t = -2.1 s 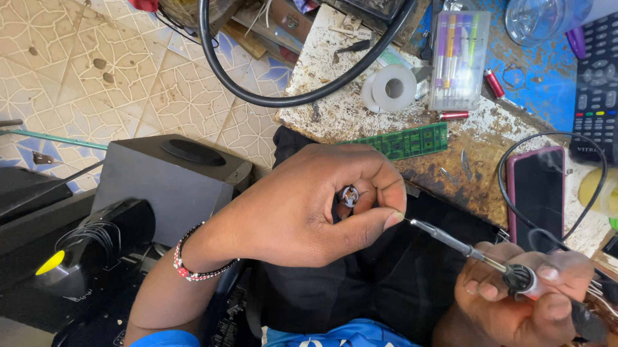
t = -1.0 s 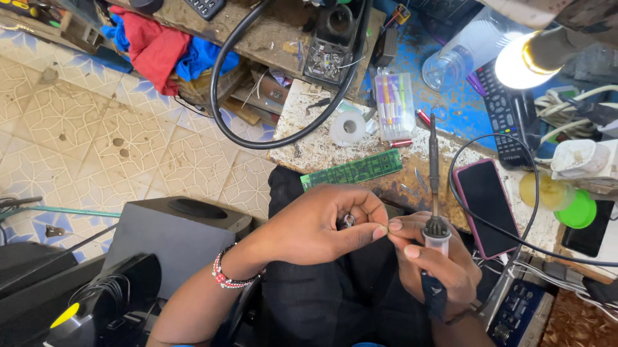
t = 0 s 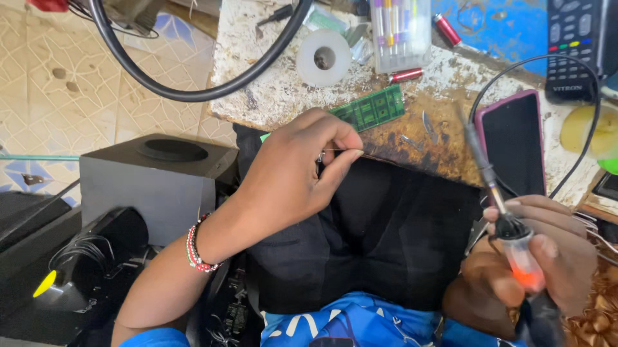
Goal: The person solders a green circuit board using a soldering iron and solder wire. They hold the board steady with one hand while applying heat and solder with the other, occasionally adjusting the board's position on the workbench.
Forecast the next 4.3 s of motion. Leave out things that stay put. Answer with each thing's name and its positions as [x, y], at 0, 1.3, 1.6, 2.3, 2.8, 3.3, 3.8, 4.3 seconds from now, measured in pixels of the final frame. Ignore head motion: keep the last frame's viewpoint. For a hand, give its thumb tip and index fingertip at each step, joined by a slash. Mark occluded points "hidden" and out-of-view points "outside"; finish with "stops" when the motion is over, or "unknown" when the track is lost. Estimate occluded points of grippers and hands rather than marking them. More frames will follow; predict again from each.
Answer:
soldering iron: [502, 207] [490, 217] [525, 237] [517, 248] [525, 256] [532, 255] [512, 240] [515, 242]
left hand: [356, 164]/[354, 162] [345, 137]/[350, 131] [348, 139]/[355, 127] [346, 129]/[356, 122] [351, 135]/[359, 123] [352, 135]/[361, 123] [356, 135]/[362, 124] [357, 137]/[365, 124]
right hand: [496, 292]/[535, 241] [500, 242]/[493, 248] [524, 229]/[521, 238] [523, 230]/[548, 247] [538, 244]/[550, 250] [539, 241]/[554, 254] [527, 225]/[549, 234] [531, 223]/[554, 231]

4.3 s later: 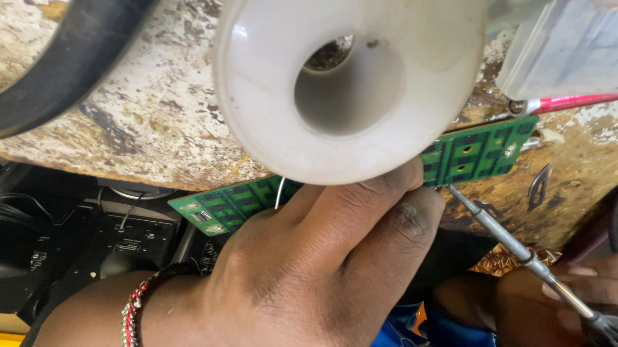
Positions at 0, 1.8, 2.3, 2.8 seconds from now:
soldering iron: [565, 293] hidden hidden [599, 282]
left hand: [415, 251]/[438, 206] [387, 273]/[410, 229] [381, 297]/[407, 248] [338, 288]/[361, 242]

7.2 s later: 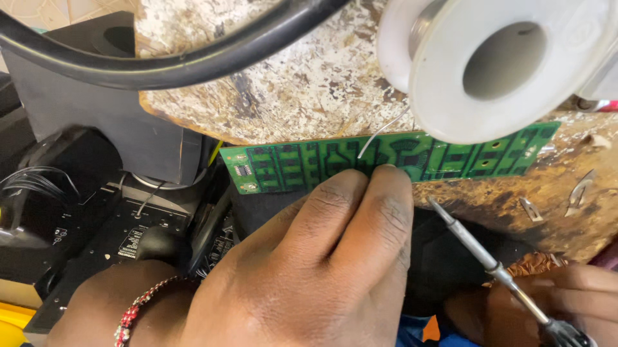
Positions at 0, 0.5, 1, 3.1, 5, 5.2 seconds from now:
soldering iron: [524, 300] [503, 282] [502, 280] [515, 286] stops
left hand: [374, 210]/[393, 201] [377, 230]/[392, 205] [379, 231]/[393, 204] [394, 230]/[400, 212] stops
right hand: [582, 284]/outside [543, 270]/[569, 283] [568, 275]/[565, 282] [604, 265]/[604, 287] [538, 280]/[575, 296] [581, 283]/[606, 282]

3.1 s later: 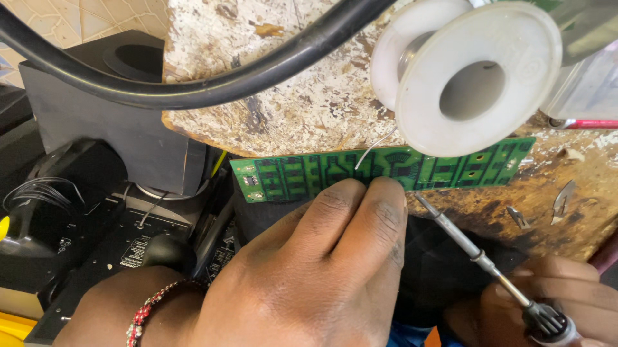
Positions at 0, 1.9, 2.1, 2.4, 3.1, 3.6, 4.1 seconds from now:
right hand: [592, 264]/[593, 286] [532, 281]/[568, 297] [572, 283]/[596, 282] [597, 271]/[595, 283] [588, 280]/[597, 284] [591, 279]/[600, 286] [596, 280]/[605, 286]

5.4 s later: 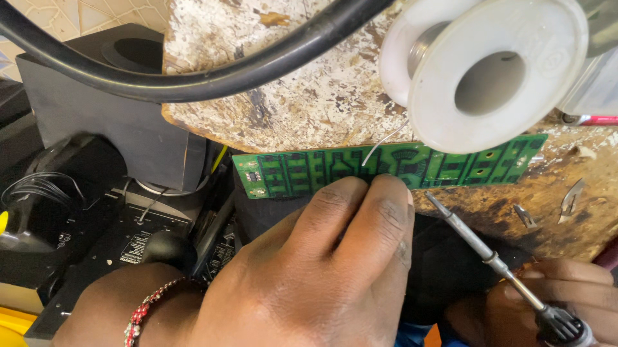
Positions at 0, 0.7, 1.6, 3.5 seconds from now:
left hand: [385, 215]/[395, 208] [387, 215]/[397, 206] [386, 217]/[397, 211] [379, 227]/[389, 215]
right hand: [578, 296]/[611, 288] [595, 278]/[602, 284] [604, 275]/[604, 286] [487, 280]/[543, 322]

